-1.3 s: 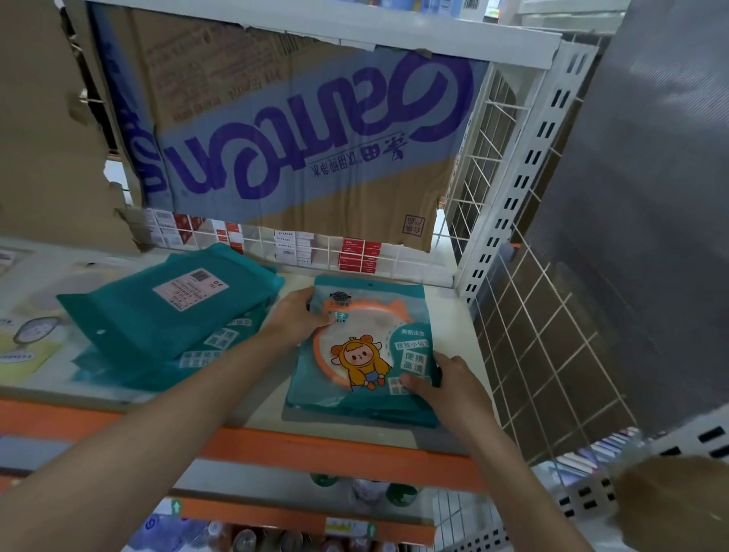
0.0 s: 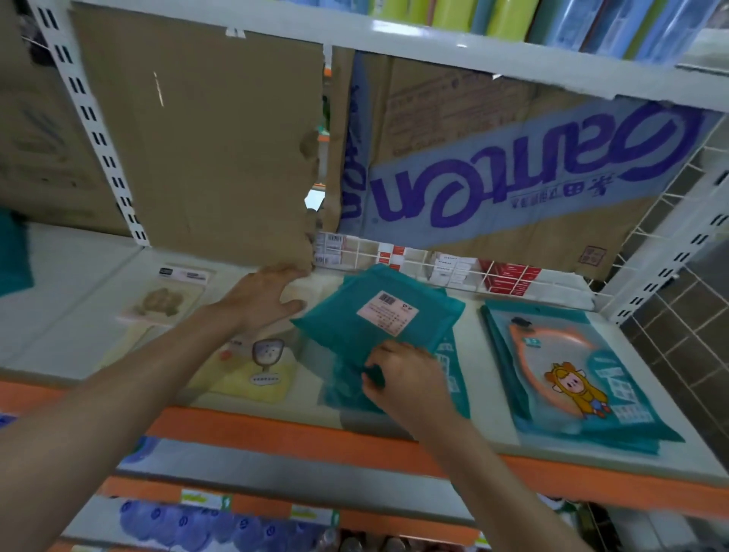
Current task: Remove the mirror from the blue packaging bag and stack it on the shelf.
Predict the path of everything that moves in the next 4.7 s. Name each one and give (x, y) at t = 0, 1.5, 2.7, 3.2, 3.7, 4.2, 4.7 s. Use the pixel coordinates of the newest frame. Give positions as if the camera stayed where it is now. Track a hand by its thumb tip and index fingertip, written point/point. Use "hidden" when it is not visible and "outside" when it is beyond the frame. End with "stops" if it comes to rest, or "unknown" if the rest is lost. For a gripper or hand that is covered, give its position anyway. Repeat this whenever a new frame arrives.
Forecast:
teal bag with orange mirror: (379, 319) (428, 248) (392, 338) (388, 346) stops
left hand: (307, 300)/(309, 266) (384, 199)/(399, 183) (363, 293)/(360, 277) (363, 301)/(345, 278) (355, 374)/(332, 370) (345, 372)/(328, 355) (379, 349)/(366, 321)
right hand: (361, 375)/(366, 372) (500, 173)/(513, 159) (434, 372)/(446, 354) (437, 372)/(451, 349) (422, 371)/(437, 346) (421, 376)/(439, 355) (430, 361)/(440, 356)

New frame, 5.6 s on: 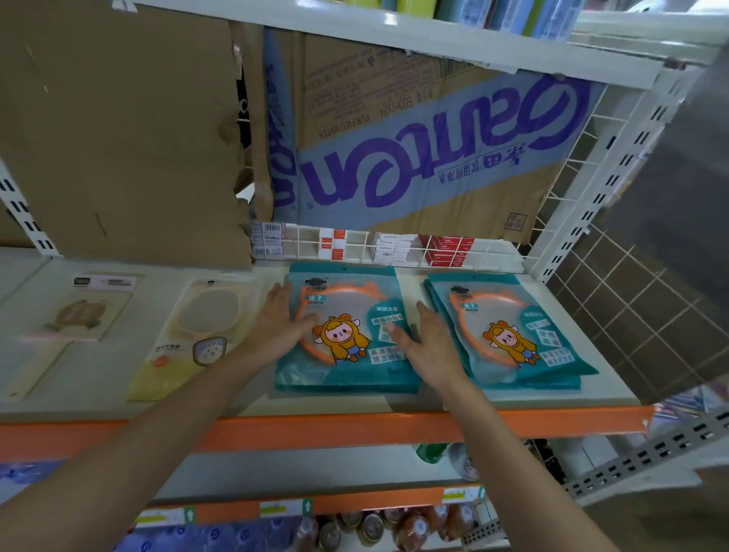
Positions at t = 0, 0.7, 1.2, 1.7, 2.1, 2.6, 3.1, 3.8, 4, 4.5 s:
teal bag with orange mirror: (506, 326) (499, 330) (489, 325) (481, 322) (482, 323) (501, 324) stops
left hand: (326, 315)/(311, 284) (519, 383)/(473, 309) (512, 390)/(485, 315) (517, 390)/(478, 311) (525, 382)/(483, 296) (214, 352)/(170, 293) outside outside outside outside
right hand: (380, 321)/(409, 301) (528, 367)/(543, 318) (546, 389)/(550, 336) (545, 382)/(555, 331) (550, 387)/(568, 318) (306, 355)/(328, 297) outside outside outside outside

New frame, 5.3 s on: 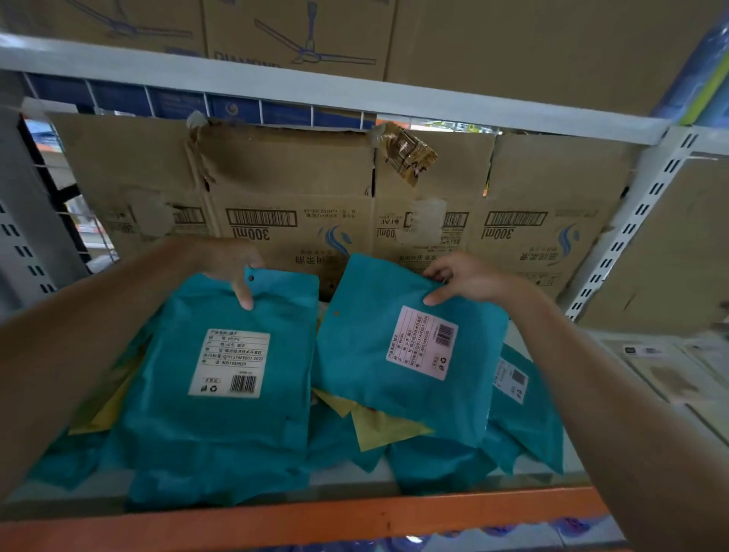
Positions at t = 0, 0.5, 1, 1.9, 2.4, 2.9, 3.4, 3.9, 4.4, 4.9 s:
teal bag with orange mirror: (410, 347) (465, 281) (663, 303) outside outside outside outside outside outside outside
teal bag with yellow mirror: (226, 362) (261, 320) (480, 300) outside outside outside outside outside outside outside
left hand: (257, 302)/(256, 282) (284, 252)/(278, 243) (466, 227)/(465, 223) (705, 232)/(719, 228) outside outside outside outside outside outside
right hand: (424, 306)/(418, 281) (472, 253)/(474, 238) (653, 272)/(674, 261) outside outside outside outside outside outside outside

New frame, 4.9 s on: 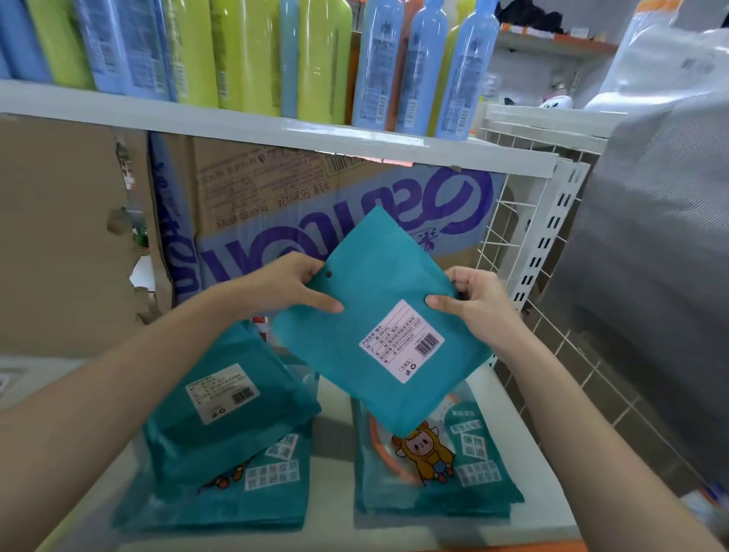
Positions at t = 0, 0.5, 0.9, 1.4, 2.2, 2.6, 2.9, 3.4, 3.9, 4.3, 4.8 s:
teal bag with orange mirror: (385, 321) (346, 316) (373, 340) (406, 336) (381, 358) (409, 375) (421, 412) (417, 425) stops
left hand: (346, 310)/(350, 299) (365, 272)/(357, 272) (375, 272)/(360, 274) (346, 264)/(331, 243) (345, 332)/(350, 309) (386, 337)/(377, 321) (399, 371)/(384, 349) (395, 381)/(370, 354) (387, 396)/(377, 373) (391, 398)/(382, 371) (385, 400)/(379, 378)
right hand: (424, 299)/(428, 296) (337, 396)/(385, 310) (377, 354)/(384, 342) (446, 334)/(445, 331) (435, 384)/(433, 370) (445, 420)/(458, 395) (461, 441)/(464, 422) (461, 449)/(466, 430) (462, 429)/(461, 410) stops

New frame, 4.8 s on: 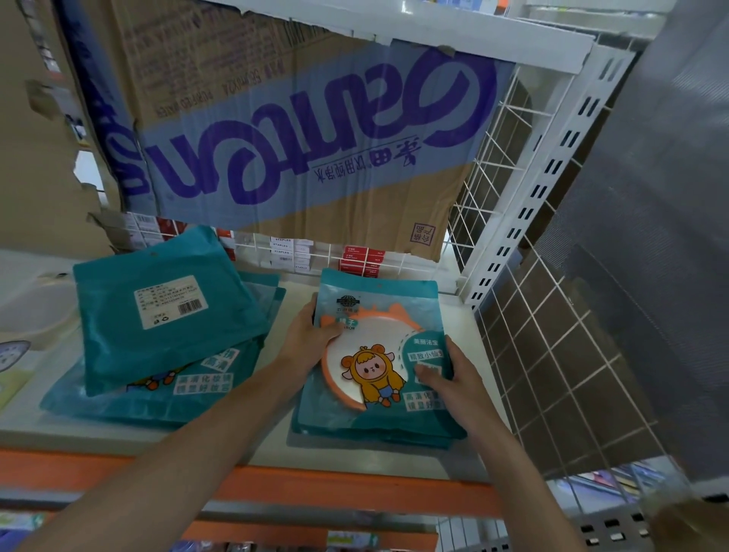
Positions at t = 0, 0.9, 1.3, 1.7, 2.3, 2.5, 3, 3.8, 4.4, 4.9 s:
teal bag with yellow mirror: (167, 307) (167, 307) (167, 307) (167, 307) (167, 307) (156, 306) (152, 306) (151, 234) (121, 157) (190, 152)
left hand: (341, 328)/(340, 306) (351, 436)/(331, 312) (349, 439)/(333, 315) (350, 446)/(332, 322) (175, 357)/(164, 288) (101, 363)/(138, 282) (24, 357)/(102, 289) (81, 230)/(83, 196) outside outside/(9, 131)
right hand: (413, 364)/(418, 344) (408, 440)/(439, 350) (408, 446)/(433, 351) (415, 451)/(437, 367) (266, 380)/(286, 302) (218, 374)/(222, 318) (178, 372)/(180, 360) (124, 186)/(132, 194) (168, 209)/(188, 169) (193, 208)/(209, 215)

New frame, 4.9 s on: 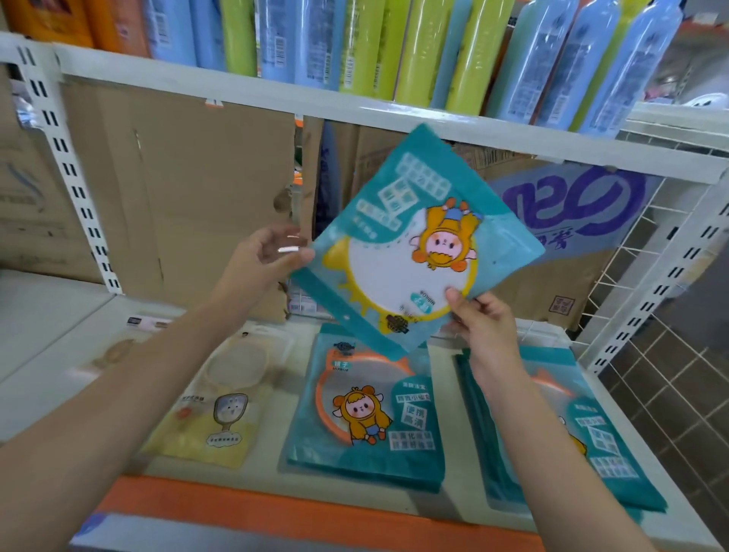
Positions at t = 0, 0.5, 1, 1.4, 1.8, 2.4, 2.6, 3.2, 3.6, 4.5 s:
teal bag with yellow mirror: (412, 242) (392, 251) (361, 301) (380, 290) (380, 326) (368, 394) stops
left hand: (317, 254)/(309, 230) (342, 282)/(338, 277) (342, 285)/(320, 280) (336, 274)/(336, 211) (336, 287)/(336, 257) (339, 351)/(330, 325) (340, 353)/(331, 330) (342, 346)/(340, 336) (340, 346)/(338, 332) (340, 345)/(338, 329)
right hand: (440, 289)/(447, 294) (436, 309)/(441, 314) (432, 334)/(429, 298) (432, 335)/(429, 314) (427, 372)/(416, 346) (404, 406)/(419, 392) (404, 409)/(421, 393) (401, 365)/(414, 345) (401, 367)/(409, 351) (404, 366)/(410, 350)

